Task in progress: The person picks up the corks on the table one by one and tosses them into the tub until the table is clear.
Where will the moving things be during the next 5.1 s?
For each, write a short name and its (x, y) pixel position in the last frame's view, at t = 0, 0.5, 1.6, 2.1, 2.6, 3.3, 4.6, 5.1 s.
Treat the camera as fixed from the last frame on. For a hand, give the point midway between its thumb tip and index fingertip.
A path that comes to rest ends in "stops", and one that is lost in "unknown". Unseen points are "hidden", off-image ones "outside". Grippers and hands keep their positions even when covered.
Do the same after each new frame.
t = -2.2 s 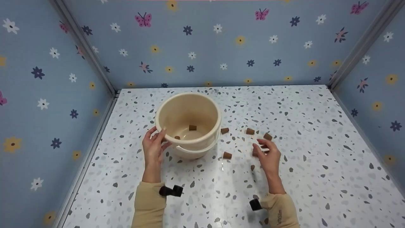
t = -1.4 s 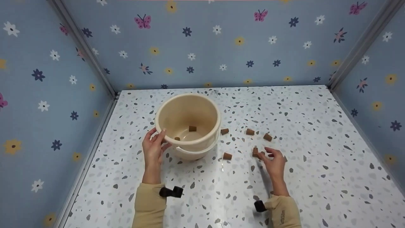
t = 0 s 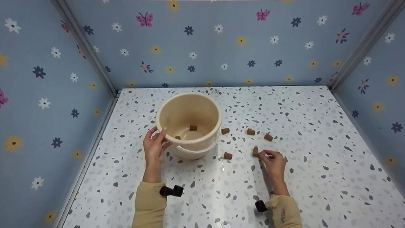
small brown cork: (263, 153) (261, 148) (243, 126) (228, 117) (213, 113) (187, 137) hidden hidden
right hand: (258, 149) (256, 145) (238, 121) (223, 113) (207, 109) (203, 109) (224, 119) (236, 125)

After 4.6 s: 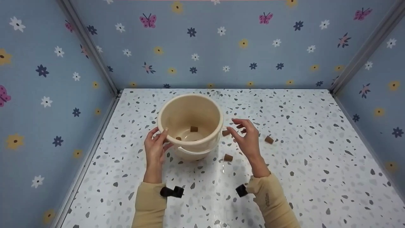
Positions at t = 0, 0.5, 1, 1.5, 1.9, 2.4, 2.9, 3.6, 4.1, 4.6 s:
small brown cork: (255, 154) (255, 154) (255, 154) (255, 154) (255, 154) (255, 153) (255, 153) (252, 150) (247, 145) (237, 138)
right hand: (225, 121) (238, 127) (247, 137) (250, 144) (250, 148) (249, 150) (249, 150) (246, 147) (241, 142) (231, 136)

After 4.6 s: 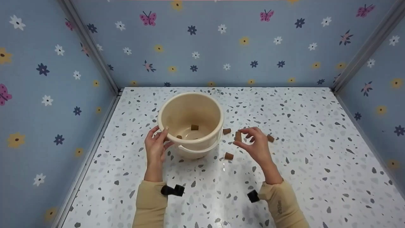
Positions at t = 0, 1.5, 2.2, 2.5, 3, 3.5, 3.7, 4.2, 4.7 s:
small brown cork: (238, 137) (205, 122) (185, 136) stops
right hand: (231, 134) (198, 119) (198, 119) (203, 123) (207, 130) (216, 136) (219, 138) (221, 143) (222, 148)

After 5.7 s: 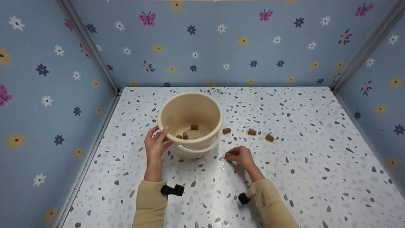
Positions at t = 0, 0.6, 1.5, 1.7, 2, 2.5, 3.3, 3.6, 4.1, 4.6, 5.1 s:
small brown cork: (228, 155) (229, 156) (231, 151) (231, 149) (231, 146) (229, 141) (214, 130) (210, 125) (205, 123) (188, 128) (188, 128)
right hand: (223, 152) (223, 153) (225, 149) (225, 147) (225, 144) (222, 139) (208, 127) (203, 122) (199, 116) (202, 114) (215, 112)

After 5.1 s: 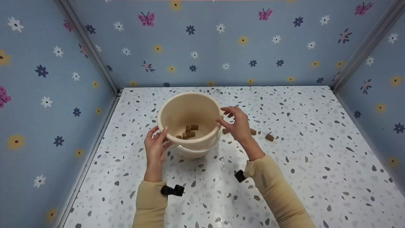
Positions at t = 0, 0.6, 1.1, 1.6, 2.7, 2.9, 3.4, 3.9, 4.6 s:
small brown cork: (270, 137) (270, 137) (270, 137) (270, 137) (270, 137) (269, 137) (269, 137) (267, 135) (255, 125)
right hand: (215, 112) (237, 112) (251, 115) (258, 120) (265, 134) (266, 135) (265, 135) (262, 133) (251, 124)

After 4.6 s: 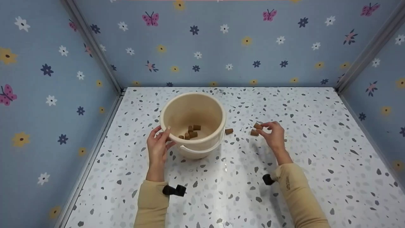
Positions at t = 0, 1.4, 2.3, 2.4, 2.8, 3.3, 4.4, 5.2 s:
small brown cork: (258, 126) (221, 117) hidden hidden hidden hidden hidden hidden
right hand: (254, 125) (217, 116) (207, 116) (208, 115) (215, 113) (227, 109) (243, 120) (250, 129)

